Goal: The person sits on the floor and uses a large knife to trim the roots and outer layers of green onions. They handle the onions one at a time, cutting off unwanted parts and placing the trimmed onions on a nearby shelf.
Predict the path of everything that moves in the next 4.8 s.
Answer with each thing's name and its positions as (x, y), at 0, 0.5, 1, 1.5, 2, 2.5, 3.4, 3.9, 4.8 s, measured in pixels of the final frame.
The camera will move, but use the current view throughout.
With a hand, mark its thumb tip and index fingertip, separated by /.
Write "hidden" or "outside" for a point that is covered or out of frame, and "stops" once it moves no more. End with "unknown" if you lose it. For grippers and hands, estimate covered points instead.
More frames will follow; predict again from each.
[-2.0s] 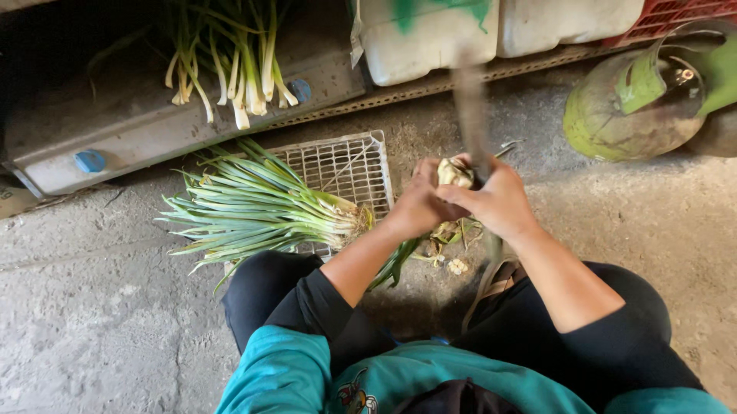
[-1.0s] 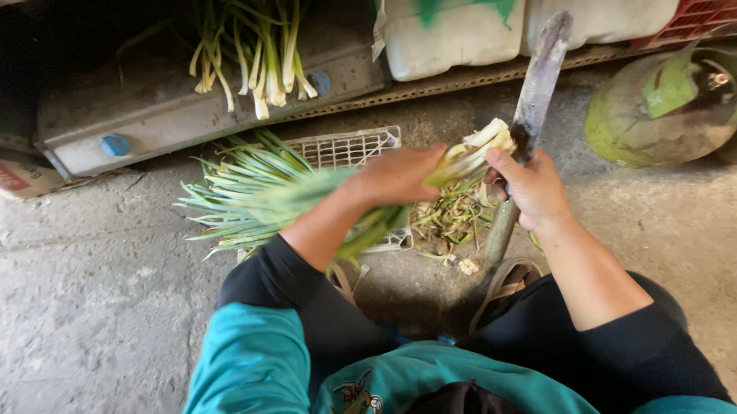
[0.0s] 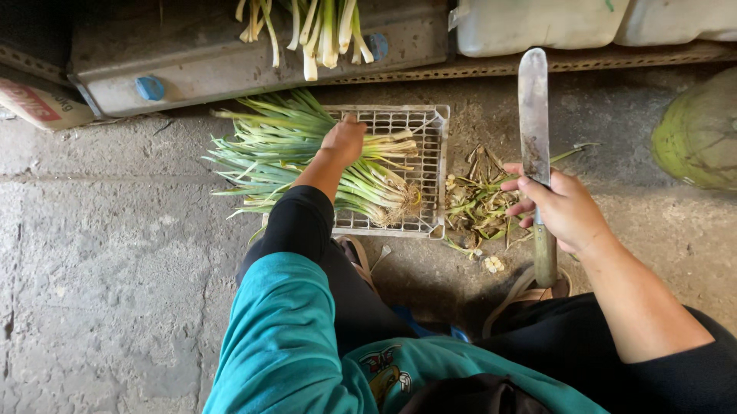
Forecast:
large knife: (537, 161) (538, 169) (538, 174) (538, 174) (574, 142) (585, 148) (521, 159) (504, 170) (673, 87)
thin green onion: hidden hidden (360, 127) (365, 126) (486, 224) (500, 186) (490, 195) (486, 202) (483, 207)
left hand: (357, 140)/(361, 133) (355, 131)/(355, 133) (356, 141)/(356, 136) (390, 123)/(391, 127) (501, 190)/(506, 183) (494, 186)/(506, 174) (493, 180)/(508, 154) (497, 186)/(512, 158) (493, 198)/(520, 165)
right hand: (522, 182)/(508, 168) (526, 187)/(512, 173) (526, 189)/(512, 178) (525, 188)/(509, 172) (534, 172)/(531, 174) (530, 184)/(533, 182) (554, 180)/(540, 146) (533, 192)/(544, 143) (673, 130)/(670, 95)

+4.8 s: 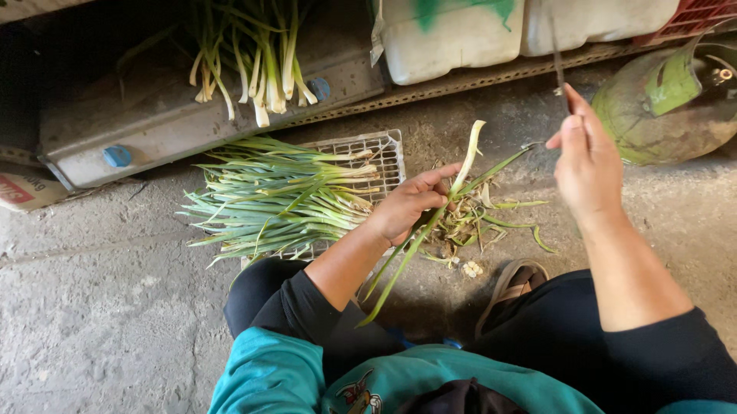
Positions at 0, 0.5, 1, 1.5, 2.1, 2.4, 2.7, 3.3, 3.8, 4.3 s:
large knife: (562, 80) (522, 134) (514, 137) (547, 127) (528, 134) (590, 111) (557, 117) (563, 112) (574, 114) (605, 112)
thin green onion: (438, 212) (449, 219) (438, 223) (433, 217) (441, 207) (445, 198) (454, 208) (450, 214) (445, 219) (435, 208)
left hand: (444, 202)/(463, 168) (469, 203)/(472, 189) (467, 204)/(483, 194) (468, 197)/(481, 185) (457, 190)/(468, 175) (454, 183)/(465, 166) (467, 196)/(478, 177) (462, 192)/(482, 182) (465, 200)/(485, 190) (451, 181)/(464, 171)
right hand: (571, 116)/(564, 87) (490, 176)/(494, 180) (499, 163)/(498, 171) (525, 172)/(512, 171) (496, 181)/(494, 192) (521, 159)/(529, 161) (502, 156)/(505, 164) (513, 156)/(505, 141) (509, 161)/(513, 158) (528, 155)/(536, 167)

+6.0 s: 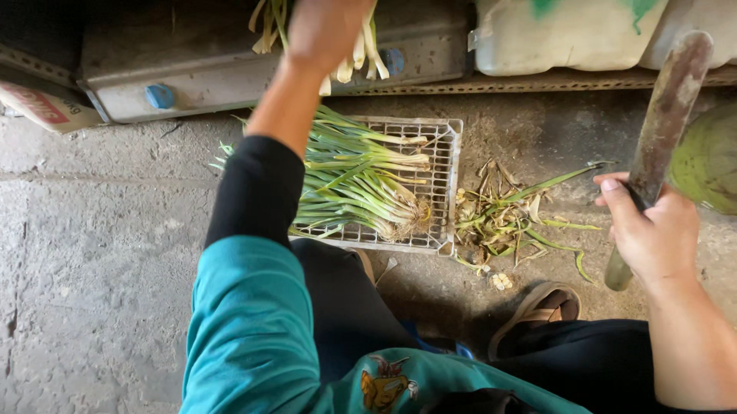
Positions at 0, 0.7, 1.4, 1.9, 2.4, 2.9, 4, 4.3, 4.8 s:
large knife: (656, 149) (604, 166) (556, 145) (636, 160) (668, 154) (698, 155) (711, 137) (689, 148) (522, 181)
thin green onion: (334, 23) (366, 18) stops
thick green onion: hidden (390, 127) (486, 206) (519, 225) (515, 225) (516, 229) (497, 236) (493, 224) (482, 219)
left hand: (357, 8)/(363, 9) (425, 137)/(424, 129) (496, 214)/(496, 193) (528, 229)/(528, 207) (524, 224)/(531, 202) (529, 232)/(537, 204) (529, 229)/(534, 207) (522, 208)/(533, 180) (505, 185)/(521, 182)
right hand: (608, 182)/(601, 180) (601, 185)/(578, 180) (578, 193)/(577, 158) (576, 192)/(593, 195) (595, 185)/(597, 187) (637, 176)/(629, 179) (671, 169)/(680, 175) (648, 176)/(636, 162) (550, 205)/(558, 159)

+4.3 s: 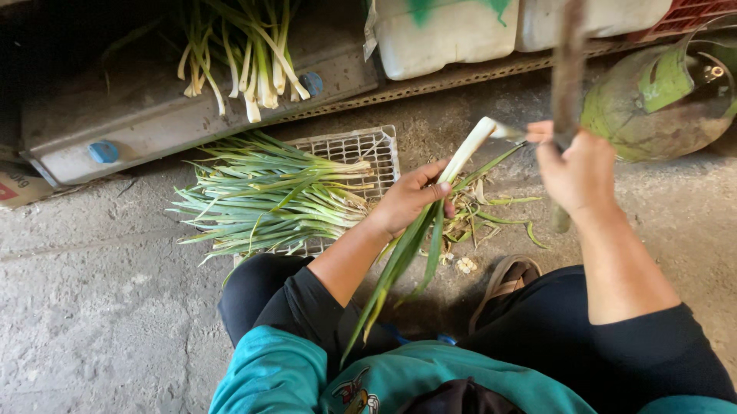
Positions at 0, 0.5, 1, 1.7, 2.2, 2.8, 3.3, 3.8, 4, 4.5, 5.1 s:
large knife: (567, 103) (445, 161) (450, 151) (516, 90) (515, 86) (458, 141) (492, 135) (591, 102) (607, 105) (593, 102) (580, 103)
thick green onion: (432, 205) (423, 203) (419, 206) (421, 207) (425, 194) (435, 167) (434, 159) (365, 120) (364, 120) (372, 95) (298, 28)
left hand: (451, 184)/(458, 159) (433, 168)/(449, 163) (433, 166)/(451, 155) (443, 181)/(449, 150) (430, 157)/(450, 146) (431, 149)/(437, 139) (431, 148)/(434, 141) (326, 111)/(322, 107) (320, 108)/(314, 101) (388, 120)/(397, 129) (352, 82)/(352, 88)
right hand: (543, 134)/(533, 124) (472, 176)/(470, 135) (477, 171)/(473, 132) (532, 127)/(526, 103) (526, 124)/(518, 107) (446, 185)/(456, 184) (457, 174)/(460, 182) (548, 130)/(545, 131) (556, 129)/(556, 125) (553, 129)/(549, 128) (544, 137)/(545, 137)

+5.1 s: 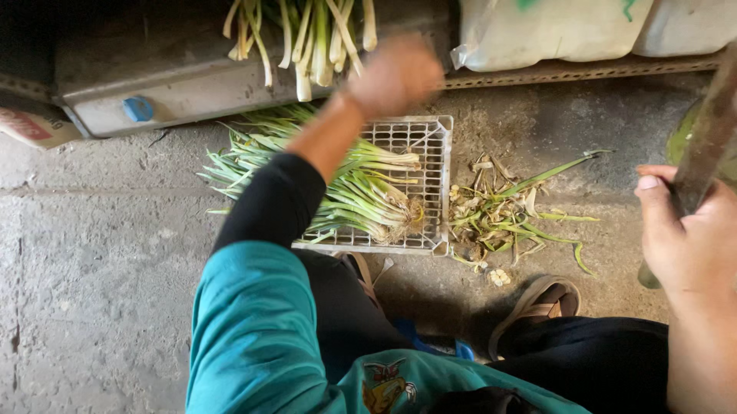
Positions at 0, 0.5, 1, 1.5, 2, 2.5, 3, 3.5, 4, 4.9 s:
large knife: (705, 155) (681, 156) (613, 151) (634, 156) (675, 132) (659, 141) (552, 164) (599, 149) (590, 149) (629, 136)
bunch of green onions: (351, 152) (354, 155) (460, 213) (522, 299) (505, 283) (527, 283) (535, 279) (518, 273) (520, 277) (523, 294)
green onion with white stalk: hidden hidden hidden (519, 237) (504, 241) (535, 246) (528, 269) (535, 249) (539, 263) (538, 249)
left hand: (420, 72)/(418, 78) (377, 162)/(381, 148) (474, 174)/(456, 150) (522, 232)/(515, 203) (513, 239)/(498, 200) (513, 207)/(522, 200) (506, 185)/(511, 159) (509, 204)/(510, 181) (512, 219)/(512, 205) (523, 219)/(518, 202)
right hand: (645, 185)/(643, 183) (638, 191)/(643, 187) (562, 192)/(561, 189) (566, 191)/(574, 171) (640, 155)/(636, 158) (592, 168)/(586, 173) (506, 218)/(520, 207) (545, 190)/(546, 192) (528, 203)/(544, 187) (568, 174)/(572, 174)

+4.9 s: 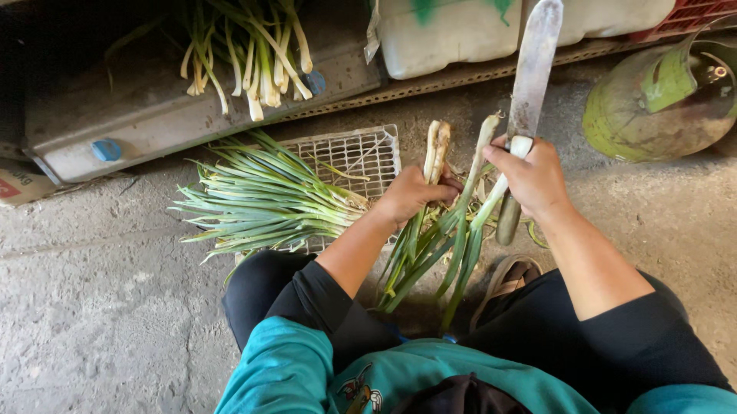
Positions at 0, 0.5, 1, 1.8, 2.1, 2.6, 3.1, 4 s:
large knife: (526, 109) (534, 105) (506, 118) (491, 157) (486, 159) (507, 112) (506, 99) (501, 107)
bunch of green onions: (419, 219) (416, 214) (416, 214) (407, 212) stops
green onion with white stalk: (480, 221) (499, 202) (490, 220) (514, 224) (513, 225) (532, 212) (556, 210) (546, 215)
left hand: (458, 194)/(453, 182) (460, 195)/(454, 183) (453, 186)/(450, 171) (423, 169)/(437, 149) (423, 172)/(439, 140) (422, 177)/(448, 145) (424, 184)/(451, 158) (441, 181)/(457, 160)
right hand: (488, 150)/(492, 150) (500, 142)/(497, 151) (484, 157)/(485, 168) (488, 181)/(493, 162) (489, 179)/(493, 163) (510, 156)/(525, 133) (519, 153)/(525, 118) (507, 158)/(517, 115)

